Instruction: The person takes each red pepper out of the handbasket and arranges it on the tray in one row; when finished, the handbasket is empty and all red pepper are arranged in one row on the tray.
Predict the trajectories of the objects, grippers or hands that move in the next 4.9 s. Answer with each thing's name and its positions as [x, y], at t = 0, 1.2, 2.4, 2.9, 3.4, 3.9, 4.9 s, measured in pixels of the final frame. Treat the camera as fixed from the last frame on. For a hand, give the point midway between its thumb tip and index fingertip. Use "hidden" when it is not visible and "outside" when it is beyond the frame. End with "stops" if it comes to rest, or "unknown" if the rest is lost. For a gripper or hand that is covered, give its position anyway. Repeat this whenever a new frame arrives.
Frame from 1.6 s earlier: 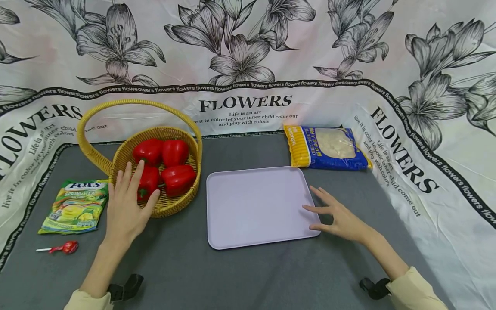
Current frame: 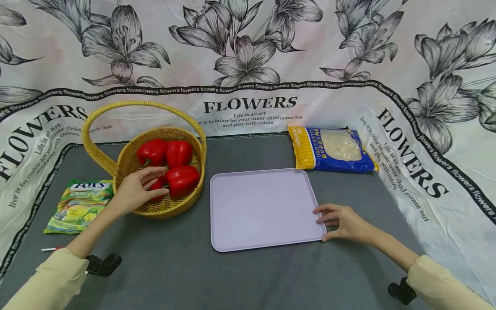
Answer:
red bell pepper: [183, 180] [185, 180] [188, 178] [187, 178] [185, 175] [178, 173] [191, 174]
left hand: [173, 180] [180, 181] [190, 177] [190, 176] [186, 172] [180, 169] [190, 169]

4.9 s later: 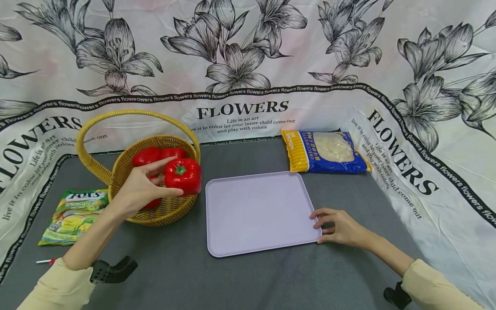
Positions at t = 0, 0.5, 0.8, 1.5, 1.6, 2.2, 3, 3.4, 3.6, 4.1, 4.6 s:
red bell pepper: [183, 177] [218, 184] [240, 186] [254, 190] [255, 189] [274, 187] [281, 185] [286, 182] [288, 180] [292, 179] [293, 177]
left hand: [183, 172] [219, 179] [242, 181] [256, 185] [258, 185] [276, 183] [283, 181] [287, 177] [290, 176] [293, 175] [294, 176]

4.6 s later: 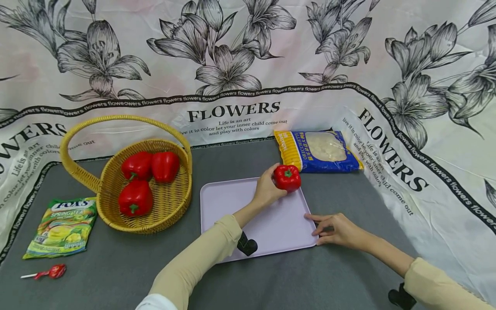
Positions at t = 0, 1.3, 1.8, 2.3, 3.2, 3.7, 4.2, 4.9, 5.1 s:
left hand: [287, 176] [289, 174] [288, 173] [292, 172] [293, 174] [291, 172] [283, 172] [270, 178] [259, 178]

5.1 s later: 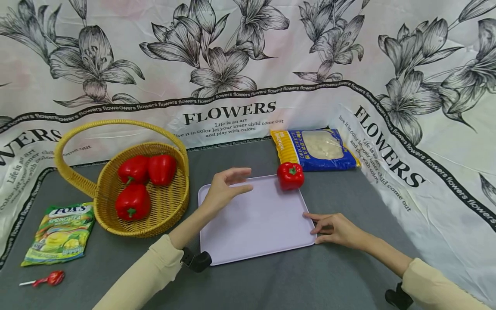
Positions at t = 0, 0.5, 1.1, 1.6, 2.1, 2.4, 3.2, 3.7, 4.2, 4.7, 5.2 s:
red bell pepper: [133, 202] [133, 202] [133, 202] [133, 202] [133, 202] [133, 202] [141, 198] [141, 190] [141, 186] [140, 187] [149, 188]
left hand: [256, 179] [233, 180] [182, 196] [135, 194] [126, 197] [133, 202] [147, 199] [149, 189] [151, 185] [148, 185] [154, 182]

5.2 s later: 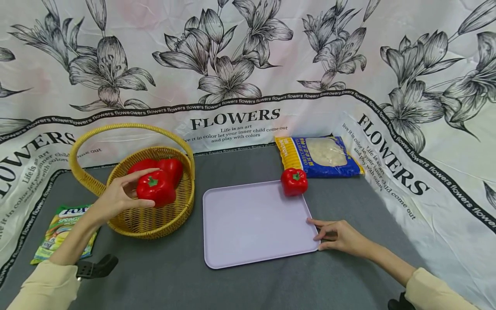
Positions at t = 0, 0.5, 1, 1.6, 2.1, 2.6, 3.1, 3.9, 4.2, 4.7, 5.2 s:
red bell pepper: [157, 189] [169, 190] [193, 187] [212, 184] [225, 187] [238, 197] [242, 193] [251, 188] [255, 187] [261, 186] [267, 183]
left hand: [161, 184] [175, 185] [198, 184] [217, 183] [229, 185] [241, 194] [244, 192] [255, 187] [260, 186] [265, 185] [272, 182]

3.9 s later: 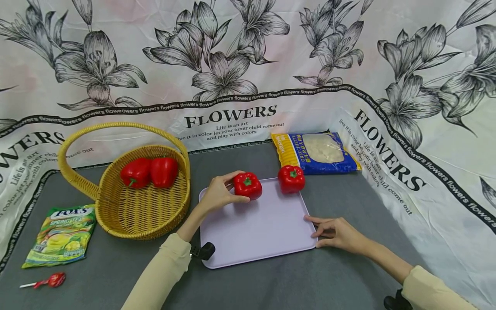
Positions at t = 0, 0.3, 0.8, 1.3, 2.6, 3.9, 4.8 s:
red bell pepper: [248, 187] [252, 185] [258, 184] [264, 181] [269, 181] stops
left hand: [252, 186] [257, 185] [262, 183] [269, 180] [271, 178] stops

